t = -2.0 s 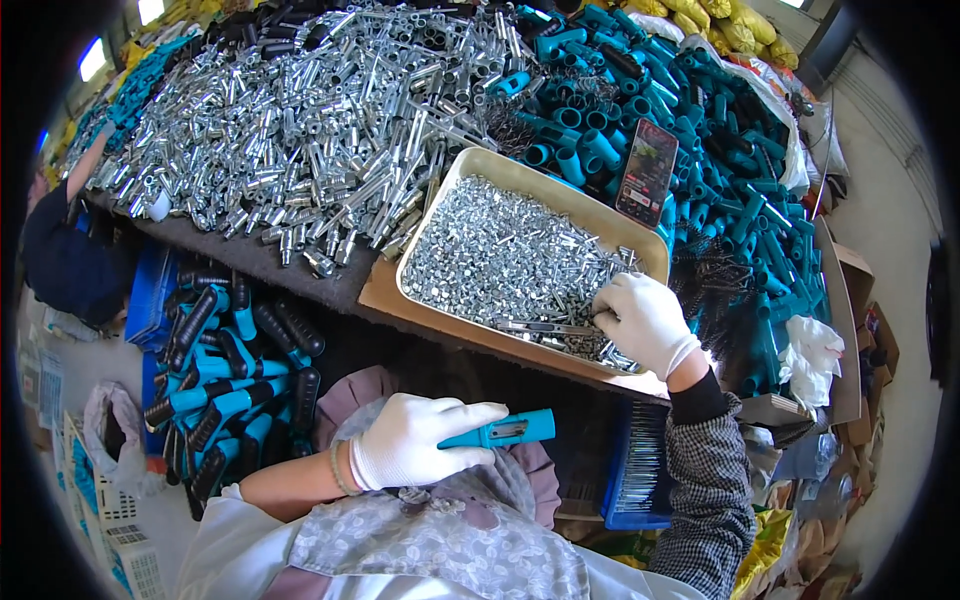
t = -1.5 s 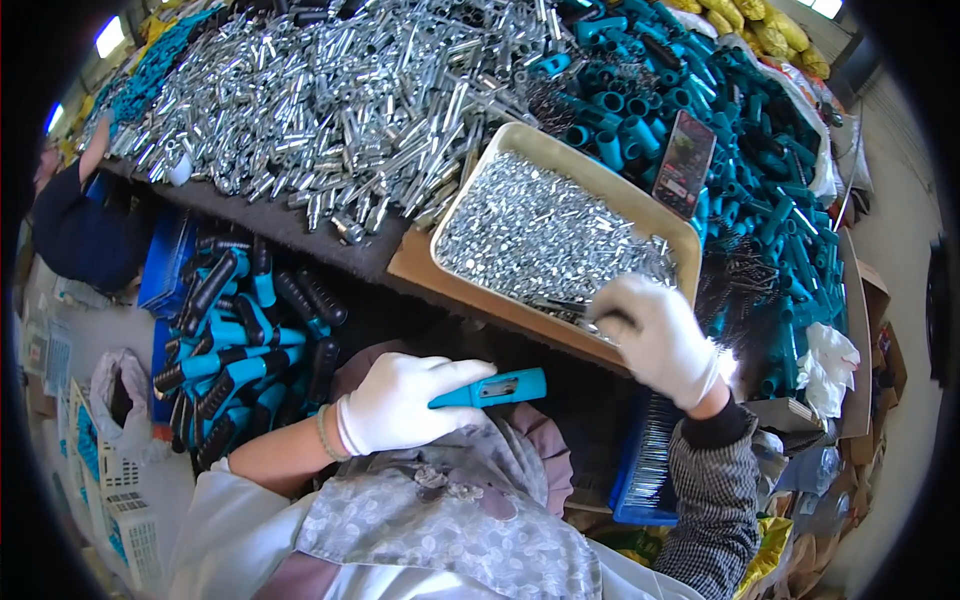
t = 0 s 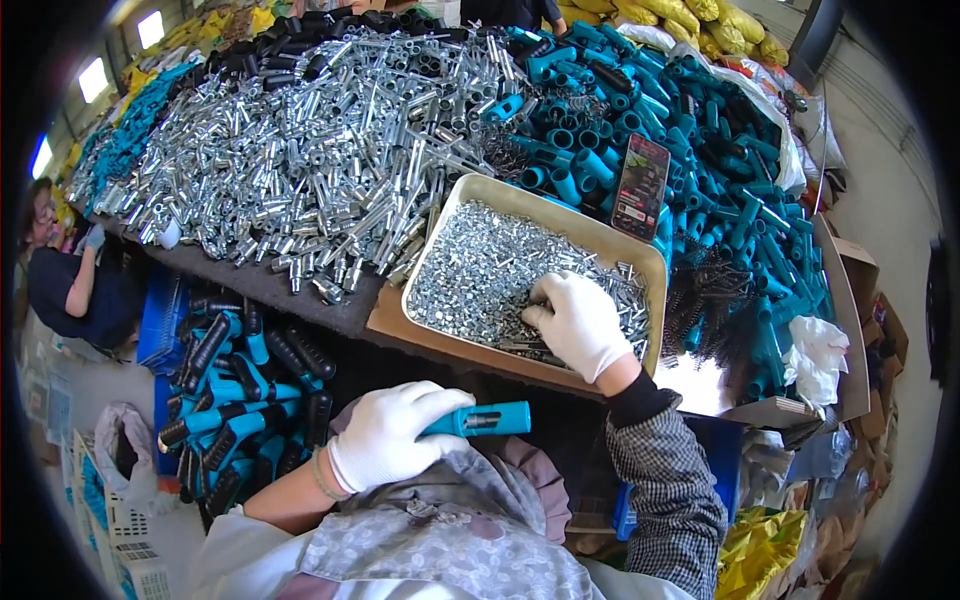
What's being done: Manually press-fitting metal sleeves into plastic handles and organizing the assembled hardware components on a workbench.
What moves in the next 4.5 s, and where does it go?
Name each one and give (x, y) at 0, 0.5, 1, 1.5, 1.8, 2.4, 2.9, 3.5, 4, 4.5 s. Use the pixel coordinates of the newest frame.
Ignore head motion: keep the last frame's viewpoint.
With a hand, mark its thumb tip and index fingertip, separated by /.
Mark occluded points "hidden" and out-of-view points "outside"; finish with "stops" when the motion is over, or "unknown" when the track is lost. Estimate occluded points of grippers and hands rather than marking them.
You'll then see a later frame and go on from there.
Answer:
teal slotted sleeve with metal insert: (480, 420) (475, 409) (449, 410) (451, 419) (475, 405) (457, 351) (475, 367) (374, 327) (360, 337) (382, 339)
left hand: (462, 446)/(466, 400) (455, 440)/(462, 391) (447, 424)/(463, 350) (459, 445)/(457, 391) (456, 437)/(459, 391) (448, 381)/(452, 353) (456, 401)/(462, 360) (339, 352)/(392, 330) (329, 353)/(378, 337) (347, 355)/(394, 347)
right hand: (530, 307)/(541, 299) (551, 293)/(550, 292) (465, 411)/(467, 396) (484, 401)/(484, 381) (521, 296)/(528, 293) (501, 343)/(506, 332) (475, 380)/(496, 366) (424, 279)/(422, 263) (561, 116)/(558, 119) (554, 132)/(562, 94)

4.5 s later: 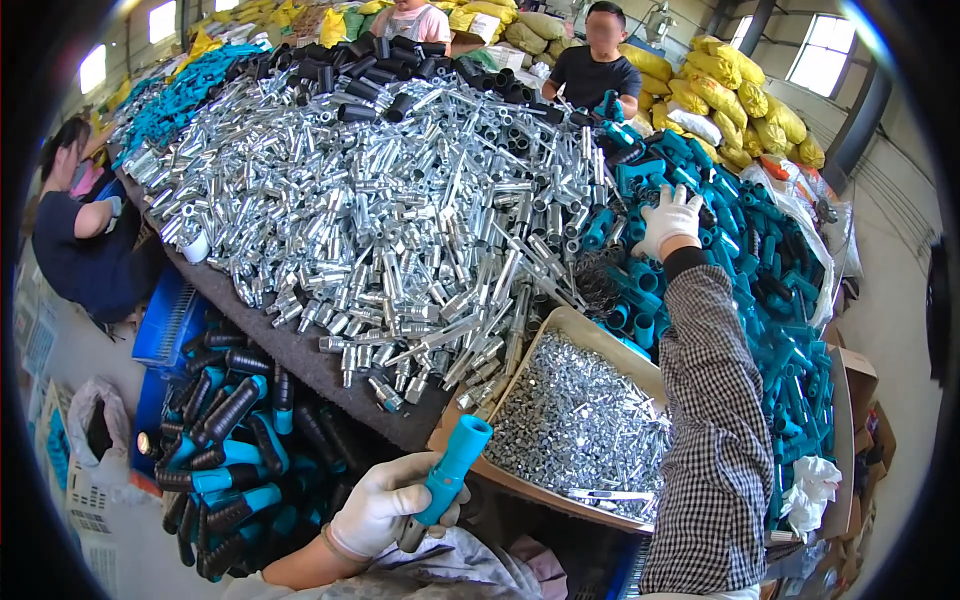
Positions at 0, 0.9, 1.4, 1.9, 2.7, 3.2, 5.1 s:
teal slotted sleeve with metal insert: (453, 469) (455, 478) (467, 490) (484, 503) (525, 558) (530, 551) (517, 554)
black ribbed grip sleeve: hidden hidden hidden hidden (596, 540) (596, 536) (549, 547)
left hand: (422, 491)/(457, 471) (438, 500)/(457, 485) (447, 514)/(472, 490) (470, 531)/(486, 498) (514, 578)/(511, 548) (520, 569)/(525, 542) (550, 578)/(551, 526)
right hand: (635, 251)/(649, 210) (630, 244)/(639, 238) (621, 237)/(646, 243) (635, 236)/(647, 232) (602, 555)/(618, 512) (612, 547)/(610, 522) (634, 555)/(640, 549)

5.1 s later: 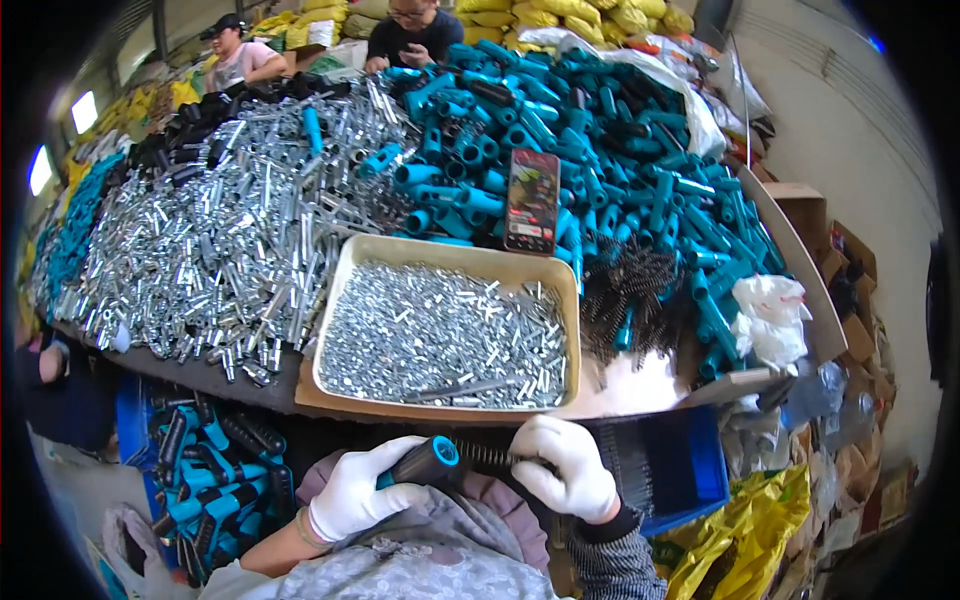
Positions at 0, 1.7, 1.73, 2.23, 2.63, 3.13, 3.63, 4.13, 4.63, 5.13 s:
teal slotted sleeve with metal insert: (389, 478) (368, 489) (376, 491) (379, 489) (353, 511) (349, 521) (343, 508) (339, 495) (350, 498) (361, 502)
black ribbed grip sleeve: (422, 463) (402, 476) (409, 477) (411, 469) (392, 506) (384, 534) (384, 479) (366, 480) (335, 469) (332, 472)
teal and black pistol-grip handle: hidden (615, 213) (602, 251) (465, 382) (464, 482) (469, 473) (463, 493) (418, 460) (379, 442) (372, 443)
dark coil spring: (486, 454) (450, 454) (461, 456) hidden hidden hidden hidden hidden hidden hidden
left hand: (432, 497)/(420, 442) (413, 512)/(404, 451) (419, 513)/(412, 452) (424, 502)/(409, 444) (390, 542)/(400, 479) (370, 554)/(397, 520) (364, 499)/(374, 448) (358, 507)/(348, 483) (347, 487)/(334, 466) (356, 487)/(340, 465)
right hand: (529, 451)/(532, 442) (611, 255)/(612, 247) (592, 293)/(597, 286) (496, 426)/(464, 377) (459, 523)/(444, 456) (454, 546)/(406, 541) (437, 473)/(417, 458) (446, 482)/(424, 475) (411, 528)/(385, 505) (412, 516)/(397, 500)

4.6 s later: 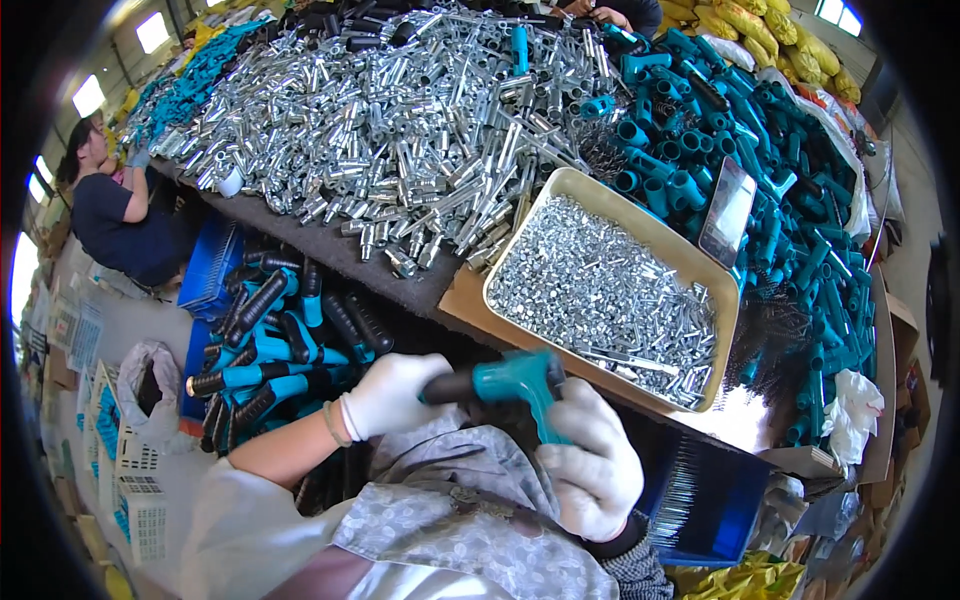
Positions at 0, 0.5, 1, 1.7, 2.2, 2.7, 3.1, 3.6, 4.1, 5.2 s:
teal slotted sleeve with metal insert: (456, 425) (468, 433) (481, 441) (506, 423) (516, 425) (529, 447) (529, 448) (534, 444) (538, 445) hidden
black ribbed grip sleeve: (447, 388) (443, 391) (502, 467) hidden hidden hidden hidden hidden hidden hidden
teal and black pistol-grip handle: (526, 381) (521, 379) (539, 506) (577, 465) (627, 468) (610, 458) (617, 461) (621, 465) (623, 465) (500, 447)
short chrome socket fitting: hidden hidden hidden (415, 285) (464, 386) (469, 392) (473, 396) (478, 403) (479, 411) hidden
left hand: (451, 411)/(447, 385) (461, 415)/(455, 386) (488, 409)/(512, 397) (405, 294)/(413, 281) (461, 380)/(464, 379) (464, 430)/(491, 426) (478, 433)/(488, 422) (469, 428)/(494, 423) (475, 422)/(490, 410) (478, 470)/(513, 429)
right hand: (545, 483)/(536, 451) (565, 472)/(551, 450) (490, 440)/(476, 462) (491, 437)/(496, 389) (506, 436)/(514, 390) (506, 460)/(503, 431) (506, 461)/(502, 430) (509, 454)/(509, 424) (510, 452)/(513, 421) (538, 395)/(529, 390)

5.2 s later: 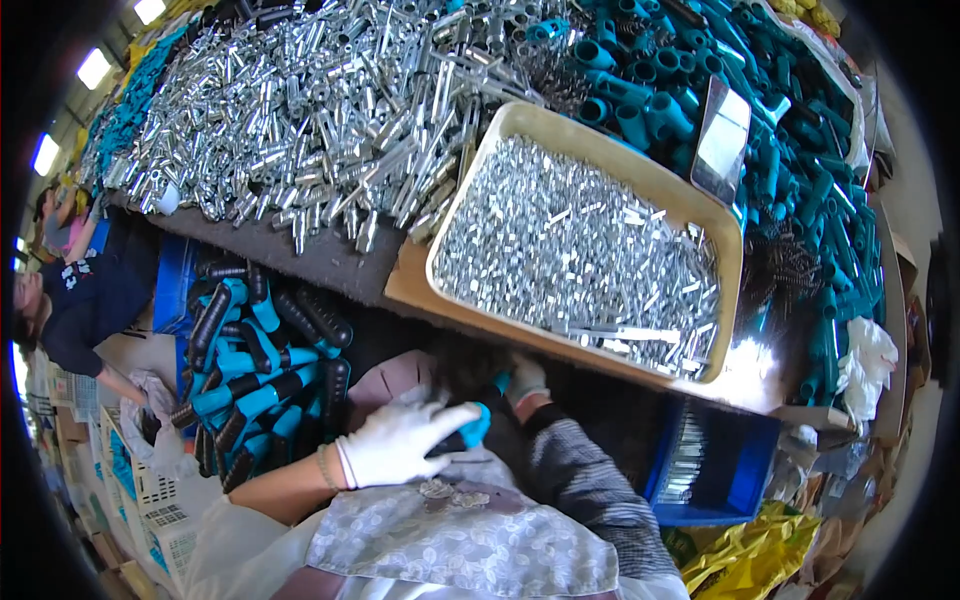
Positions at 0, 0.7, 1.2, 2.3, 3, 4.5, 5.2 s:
teal and black pistol-grip handle: (466, 429) (461, 388) (475, 384) hidden (144, 418) (200, 397) hidden
left hand: (451, 456)/(476, 408) (460, 409)/(459, 378) (479, 403)/(470, 372) (473, 385)/(469, 373) (137, 478)/(111, 407) (206, 417)/(193, 385) (287, 207)/(285, 191)
right hand: (508, 352)/(498, 348) (476, 339)/(477, 328) (479, 352)/(482, 338) (469, 364)/(471, 340) (513, 358)/(502, 356) (506, 364)/(498, 362) (413, 404)/(400, 389)

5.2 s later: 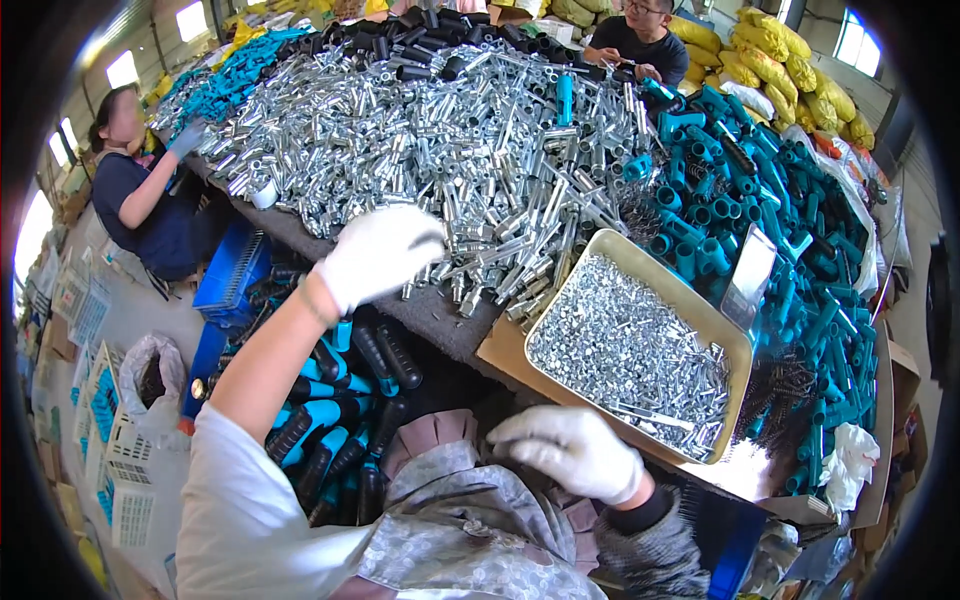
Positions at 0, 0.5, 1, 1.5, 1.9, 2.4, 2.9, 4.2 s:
slotted chrome tube with rod: hidden hidden (443, 269) (470, 292) (465, 315) (526, 449) (486, 491) (450, 321)
left hand: (437, 251)/(435, 235) (451, 204)/(435, 188) (453, 289)/(432, 250) (479, 305)/(472, 283) (426, 288)/(451, 293) (495, 418)/(511, 422) (478, 485)/(490, 480) (459, 315)/(450, 336)
right hand: (511, 452)/(498, 438) (562, 180)/(558, 177) (528, 163)/(541, 155) (540, 201)/(541, 187) (596, 309)/(601, 286) (572, 476)/(569, 458) (510, 499)/(476, 491) (547, 330)/(538, 326)

